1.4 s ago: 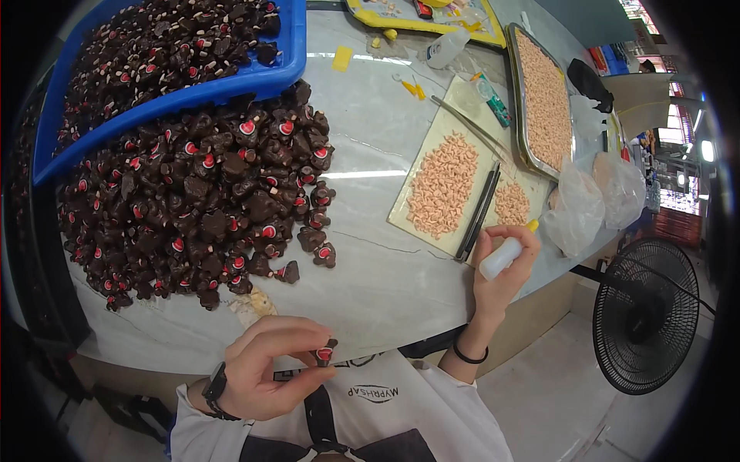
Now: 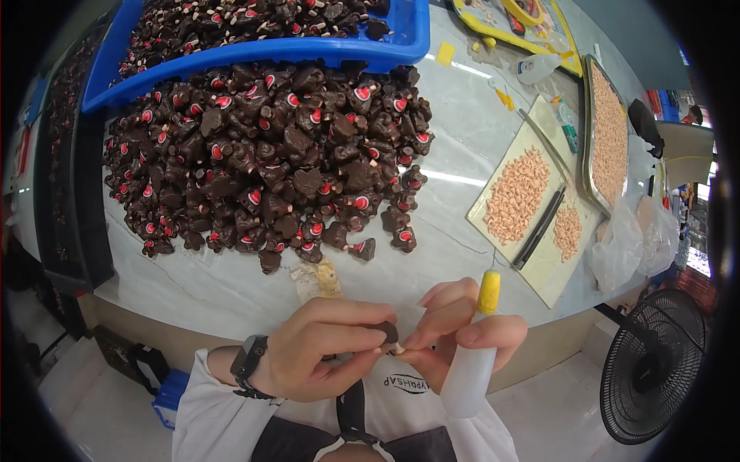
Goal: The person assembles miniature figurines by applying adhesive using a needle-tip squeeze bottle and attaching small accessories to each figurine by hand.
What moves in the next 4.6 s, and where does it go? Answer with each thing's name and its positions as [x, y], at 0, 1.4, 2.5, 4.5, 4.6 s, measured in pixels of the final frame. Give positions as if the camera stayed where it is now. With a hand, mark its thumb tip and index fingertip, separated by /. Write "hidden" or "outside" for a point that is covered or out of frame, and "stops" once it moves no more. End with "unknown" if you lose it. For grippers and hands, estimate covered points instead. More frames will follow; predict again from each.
needle-tip glue bottle with yellow cap: [473, 360] [477, 346] [450, 377] hidden hidden
brown figurine with red mark: [385, 335] [393, 350] [390, 335] hidden hidden
tiny peach accessory piece: [399, 350] [408, 360] [386, 339] hidden hidden
left hand: [373, 346]/[376, 329] [379, 355]/[393, 348] [371, 343]/[380, 326] unknown
right hand: [390, 359]/[468, 333] [404, 366]/[457, 325] [395, 330]/[428, 353] [462, 358]/[523, 336] [460, 357]/[524, 337]

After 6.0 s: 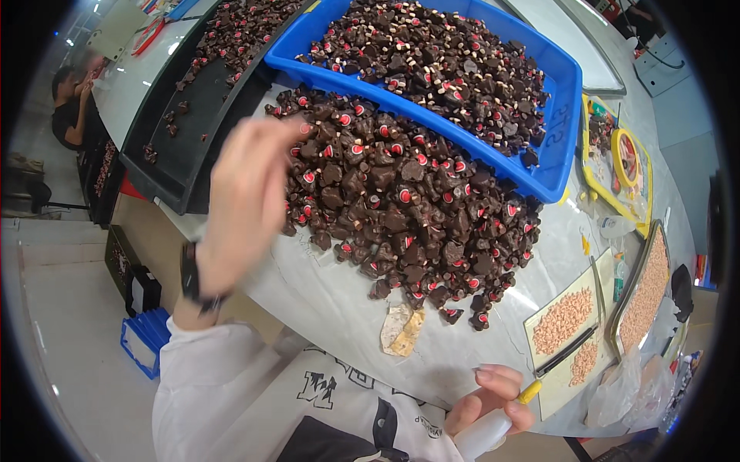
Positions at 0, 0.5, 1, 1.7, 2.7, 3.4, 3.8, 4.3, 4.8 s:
needle-tip glue bottle with yellow cap: [490, 429] outside [478, 440] [480, 437] [545, 389] [488, 433] [487, 420] [503, 446] [479, 435]
brown figurine with red mark: hidden [439, 370] [433, 377] [434, 380] [422, 392] [422, 424] [423, 417] [425, 408] [429, 394]
tiny peach accessory piece: hidden hidden hidden hidden hidden [454, 398] [454, 387] [463, 431] [437, 410]
left hand: [267, 172]/[286, 153] [420, 378]/[443, 348] [414, 401]/[446, 358] [413, 404]/[443, 361] [402, 415]/[431, 375] [406, 437]/[460, 385] [404, 435]/[455, 385] [406, 427]/[446, 393] [409, 403]/[419, 392]
right hand: [462, 417]/[511, 403] outside/[494, 446] outside/[469, 415] outside/[468, 413] [539, 363]/[560, 364] [450, 399]/[485, 412] [446, 395]/[489, 400] [448, 427]/[514, 434] [423, 413]/[476, 419]

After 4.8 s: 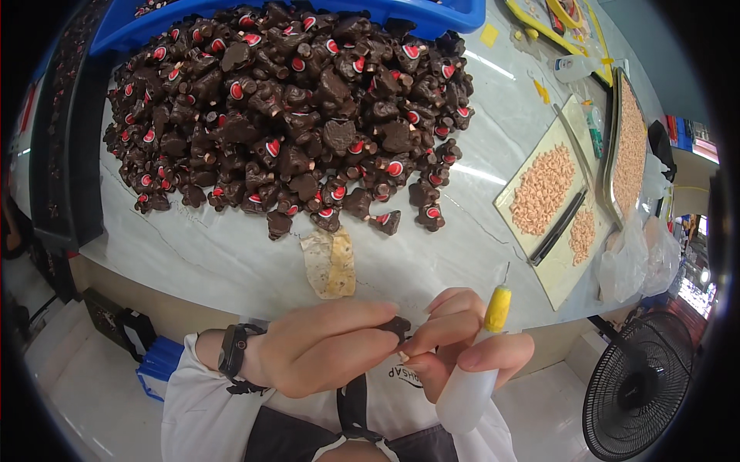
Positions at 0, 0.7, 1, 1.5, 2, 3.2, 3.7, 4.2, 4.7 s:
needle-tip glue bottle with yellow cap: [473, 377] [510, 376] [585, 301] [546, 377] [479, 356] [510, 376] [544, 429] [586, 436] [562, 427]
brown figurine with red mark: [394, 330] [382, 338] [380, 342] [401, 340] [391, 336] hidden hidden hidden hidden
brown figurine with red mark: hidden hidden hidden hidden hidden hidden hidden [94, 140] [388, 349]
tiny peach accessory piece: [404, 357] [383, 356] [375, 356] [395, 352] hidden hidden hidden hidden hidden
tiny peach accessory piece: hidden hidden hidden [509, 349] [407, 342] hidden hidden hidden hidden
left hand: [377, 347]/[376, 335] [378, 356]/[392, 340] [380, 361]/[389, 332] [392, 360]/[397, 335] [382, 353]/[387, 341] outside [110, 170]/[109, 126] [93, 151]/[90, 112] [364, 375]/[407, 291]
right hand: [390, 363]/[461, 357] [466, 323]/[524, 359] [583, 278]/[599, 287] [505, 336]/[564, 345] [397, 348]/[471, 322] [465, 389]/[536, 334] outside/[554, 447] outside outside/[596, 450]

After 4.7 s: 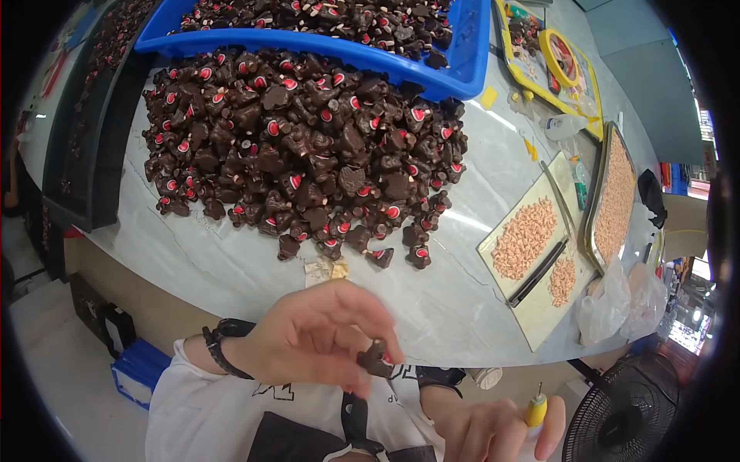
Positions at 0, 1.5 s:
needle-tip glue bottle with yellow cap: [531, 437] [455, 381]
brown figurine with red mark: [377, 359] [380, 321]
left hand: [354, 381]/[398, 311] [361, 349]/[380, 302]
right hand: outside/[565, 455] [456, 429]/[423, 344]

